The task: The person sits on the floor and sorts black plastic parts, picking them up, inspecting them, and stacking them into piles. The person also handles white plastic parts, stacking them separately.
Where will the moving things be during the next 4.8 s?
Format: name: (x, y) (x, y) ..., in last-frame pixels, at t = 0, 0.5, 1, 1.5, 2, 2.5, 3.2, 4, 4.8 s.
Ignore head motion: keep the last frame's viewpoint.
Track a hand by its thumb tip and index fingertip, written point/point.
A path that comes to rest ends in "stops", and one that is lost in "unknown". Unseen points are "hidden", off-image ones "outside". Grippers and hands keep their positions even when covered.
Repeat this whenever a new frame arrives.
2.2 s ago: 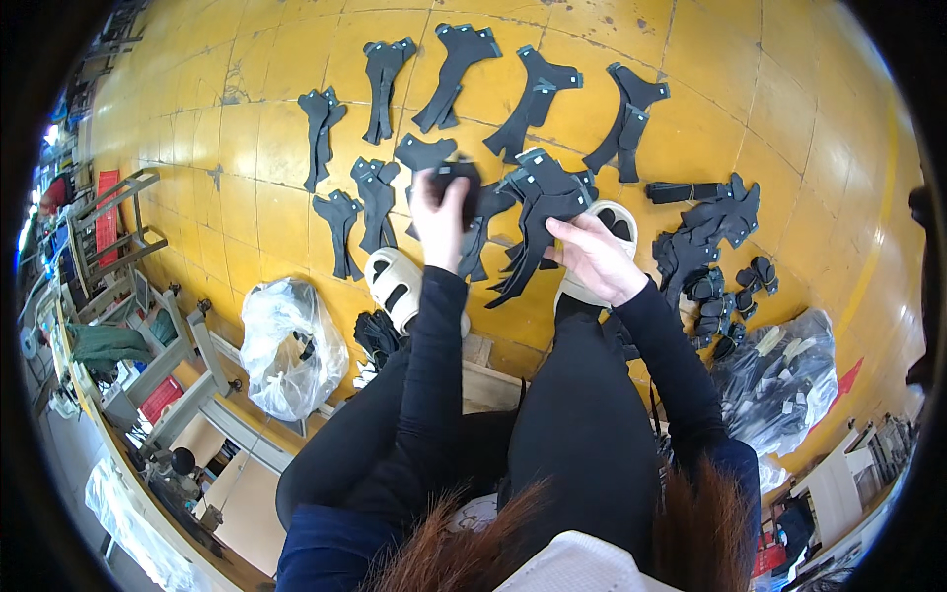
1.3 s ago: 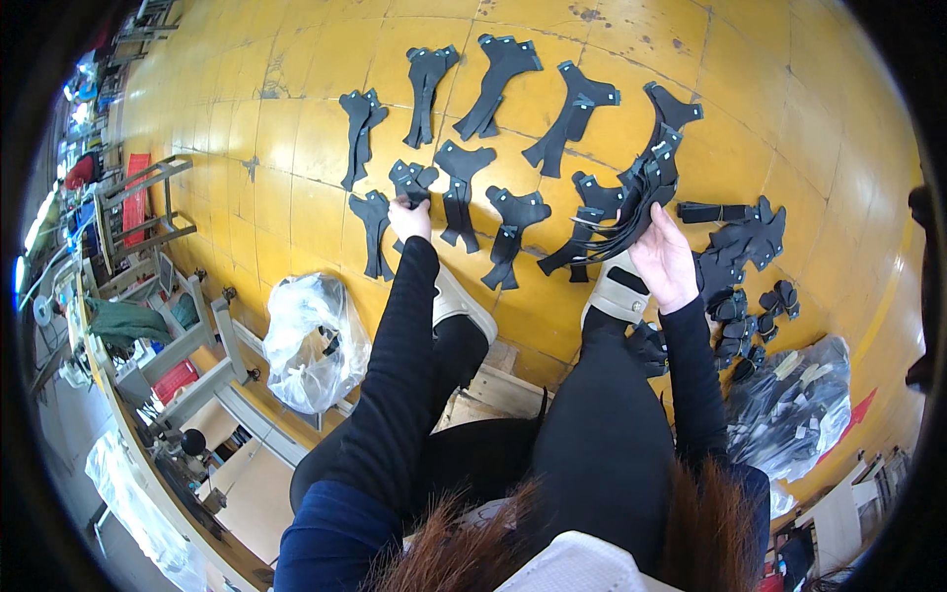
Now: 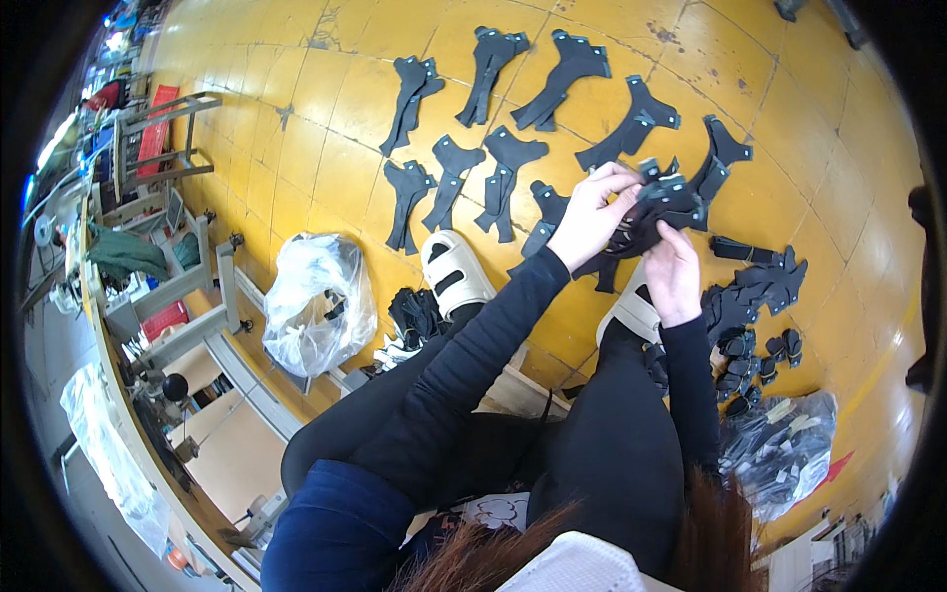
stack of black pieces with white backs: (658, 212) (696, 227) (688, 214) (678, 226) (648, 216) (731, 215) (695, 210) (687, 241) (686, 243)
black Y-shaped piece: (408, 192) (398, 184) (407, 185) (411, 181) (631, 179) hidden hidden hidden hidden
black Y-shaped piece: (567, 71) (567, 71) (567, 71) (567, 71) (567, 71) (578, 66) (685, 195) hidden hidden
left hand: (639, 195)/(642, 190) (412, 175)/(398, 173) (421, 190)/(406, 178) (416, 173)/(423, 158) (623, 192)/(645, 174) (573, 92)/(559, 74) (672, 210)/(669, 197) (509, 80)/(501, 78) (517, 81)/(508, 77)
right hand: (666, 225)/(663, 210) (717, 237)/(707, 216) (702, 229)/(691, 208) (699, 231)/(673, 216) (662, 221)/(647, 200) (748, 227)/(734, 200) (716, 217)/(697, 194) (728, 237)/(705, 213) (723, 242)/(701, 216)

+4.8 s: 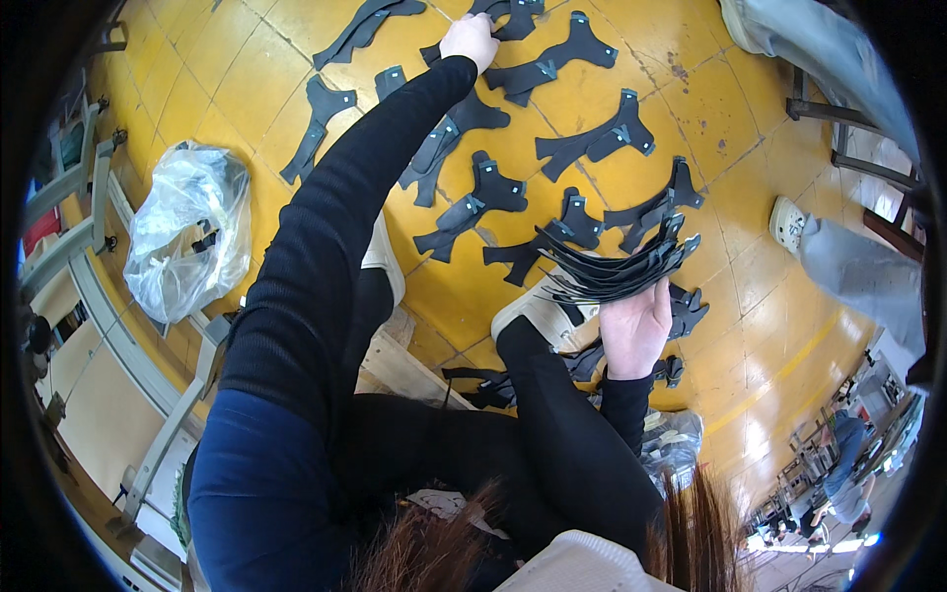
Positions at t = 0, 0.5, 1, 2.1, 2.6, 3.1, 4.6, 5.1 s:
stack of black pieces with white backs: (629, 269) (631, 269) (640, 263) (647, 273) (660, 271) (738, 473) outside (690, 591)
black Y-shaped piece: (503, 18) (487, 12) (635, 134) hidden hidden hidden hidden hidden
black Y-shaped piece: (367, 18) (367, 18) (367, 18) outside outside (785, 535) hidden hidden
left hand: (496, 36)/(488, 28) (483, 21)/(467, 9) (617, 167)/(614, 155) (386, 4)/outside outside (716, 479)/(827, 496) outside/(786, 557) outside/(814, 540)
right hand: (666, 281)/(654, 251) (665, 278)/(653, 251) (676, 275)/(661, 241) (685, 292)/(673, 260) (703, 293)/(688, 252) (742, 460)/(762, 418) outside/(778, 564) (733, 582)/(763, 548)

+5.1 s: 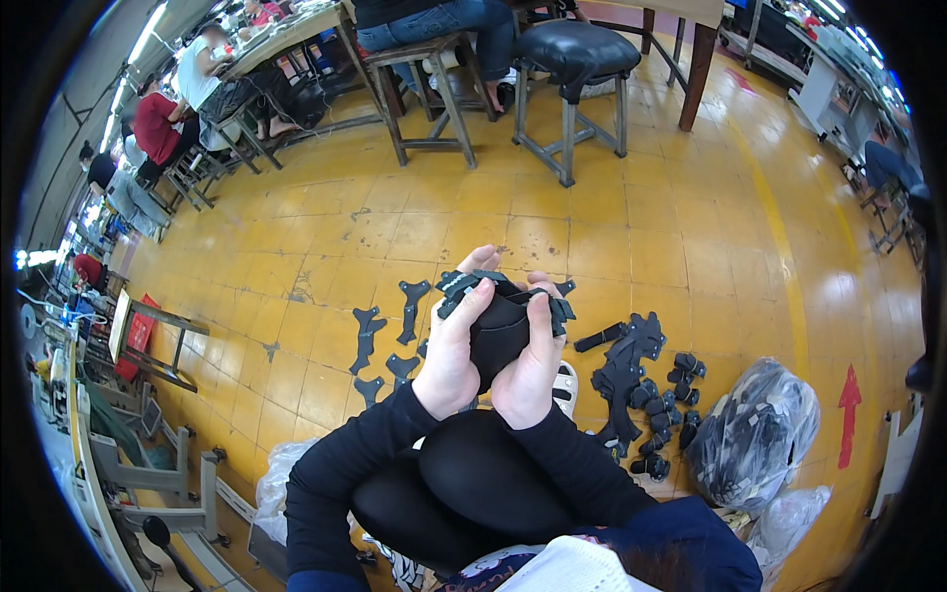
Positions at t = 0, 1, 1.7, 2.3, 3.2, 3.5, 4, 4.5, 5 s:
stack of black pieces with white backs: (499, 318) (485, 311) (510, 336) (513, 345) (507, 337) (445, 294) (455, 292) (480, 312) (444, 286)
left hand: (482, 281)/(490, 254) (453, 265)/(478, 269) (492, 295)/(510, 301) (497, 296)/(516, 305) (504, 315)/(510, 311) (396, 245)/(445, 233) (440, 259)/(469, 253) (455, 277)/(483, 267) (434, 262)/(463, 256)
right hand: (545, 297)/(538, 280) (536, 292)/(547, 270) (573, 353)/(556, 338) (558, 432)/(548, 411) (539, 372)/(548, 348) (577, 383)/(594, 360) (618, 414)/(616, 385) (550, 359)/(555, 333) (617, 333)/(627, 308)

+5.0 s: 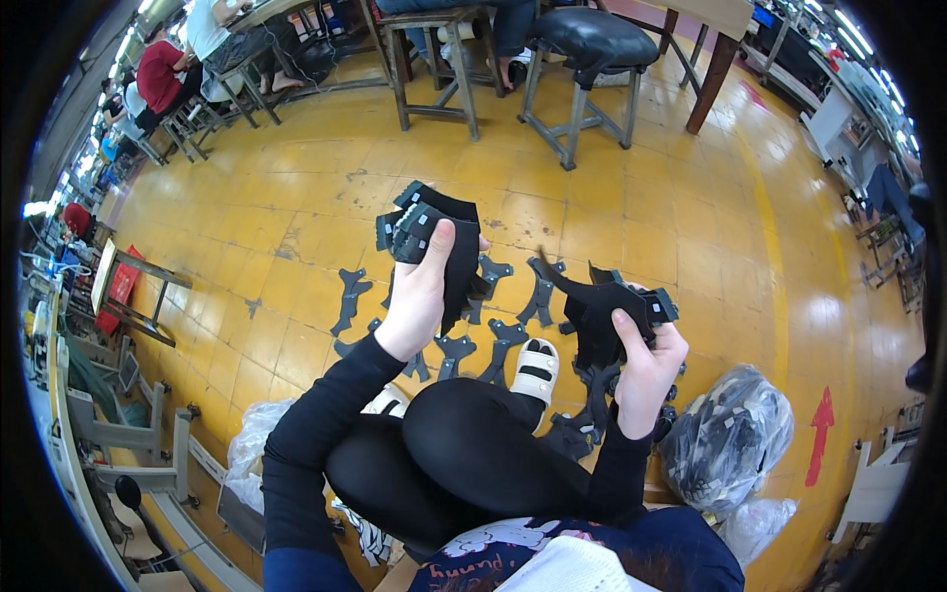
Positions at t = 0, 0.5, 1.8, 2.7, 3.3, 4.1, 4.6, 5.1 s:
stack of black pieces with white backs: (444, 249) (488, 284) (491, 283) (495, 284) (496, 292) (472, 270) (495, 284) (488, 304)
white-backed Y-shaped piece: hidden hidden hidden hidden (628, 237) (551, 278) (516, 281) hidden
left hand: (438, 223)/(466, 221) (512, 306)/(509, 230) (510, 293)/(502, 221) (521, 285)/(534, 275) (506, 284)/(538, 295) (503, 284)/(520, 279) (498, 287)/(538, 285) (525, 339)/(541, 312)
right hand: (613, 315)/(624, 292) (522, 321)/(545, 259) (518, 313)/(530, 285) (556, 295)/(560, 266) (658, 291)/(666, 259) (522, 344)/(525, 330) (525, 364)/(517, 316) (542, 331)/(560, 304)

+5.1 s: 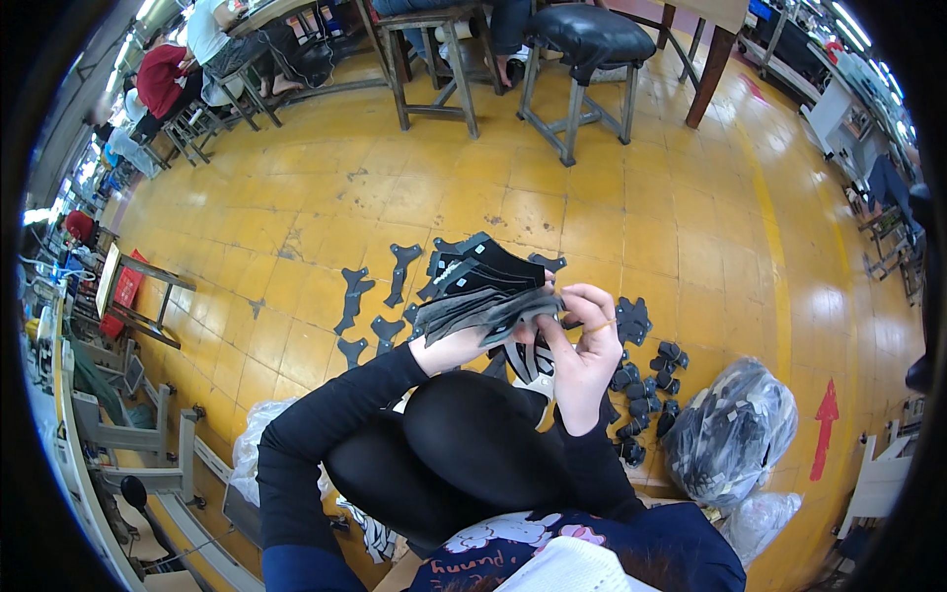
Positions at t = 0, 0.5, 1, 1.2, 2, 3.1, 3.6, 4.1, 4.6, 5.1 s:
stack of black pieces with white backs: (485, 296) (469, 267) (486, 286) (489, 285) (498, 274) (516, 304) (523, 319) (453, 262) (433, 250) (477, 273)
narrow white-backed black piece: (561, 337) (561, 337) (561, 337) (561, 337) (561, 337) (561, 337) (561, 337) (561, 337) (561, 328) (525, 280)
left hand: (523, 331)/(539, 304) (503, 276)/(525, 274) (509, 308)/(532, 298) (510, 316)/(533, 276) (518, 306)/(520, 266) (538, 364)/(554, 307) (541, 375)/(546, 292) (478, 282)/(495, 243) (444, 269)/(464, 245) (504, 306)/(497, 282)
right hand: (540, 322)/(557, 295) (663, 312)/(674, 289) (523, 309)/(548, 256) (516, 315)/(536, 259) (506, 306)/(531, 240) (508, 337)/(505, 257) (509, 349)/(490, 302) (585, 276)/(587, 265) (564, 355)/(564, 342) (543, 288)/(534, 264)

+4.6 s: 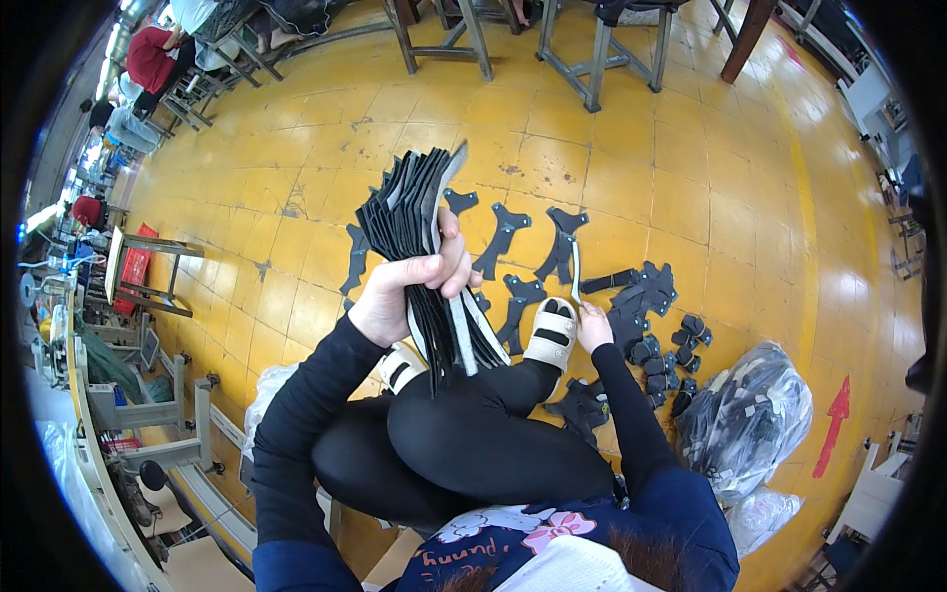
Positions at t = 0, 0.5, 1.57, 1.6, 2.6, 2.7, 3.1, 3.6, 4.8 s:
stack of black pieces with white backs: (414, 237) (474, 253) (479, 257) (485, 255) (487, 259) (474, 256) (484, 282) (488, 271) (477, 250)
narrow white-backed black piece: (577, 292) (531, 284) (412, 333) (422, 331) hidden hidden hidden hidden hidden
left hand: (426, 263)/(455, 225) (506, 296)/(500, 263) (508, 295)/(503, 259) (504, 298)/(504, 261) (506, 288)/(526, 257) (478, 293)/(511, 253) (505, 339)/(521, 258) (497, 335)/(525, 262) (477, 253)/(487, 271)
right hand: (579, 320)/(580, 305) (555, 270)/(546, 241) (510, 326)/(499, 307) (505, 315)/(495, 295) (481, 252)/(481, 175) (481, 279)/(485, 173) (471, 330)/(448, 235) (467, 325)/(449, 279) (536, 397)/(519, 312)

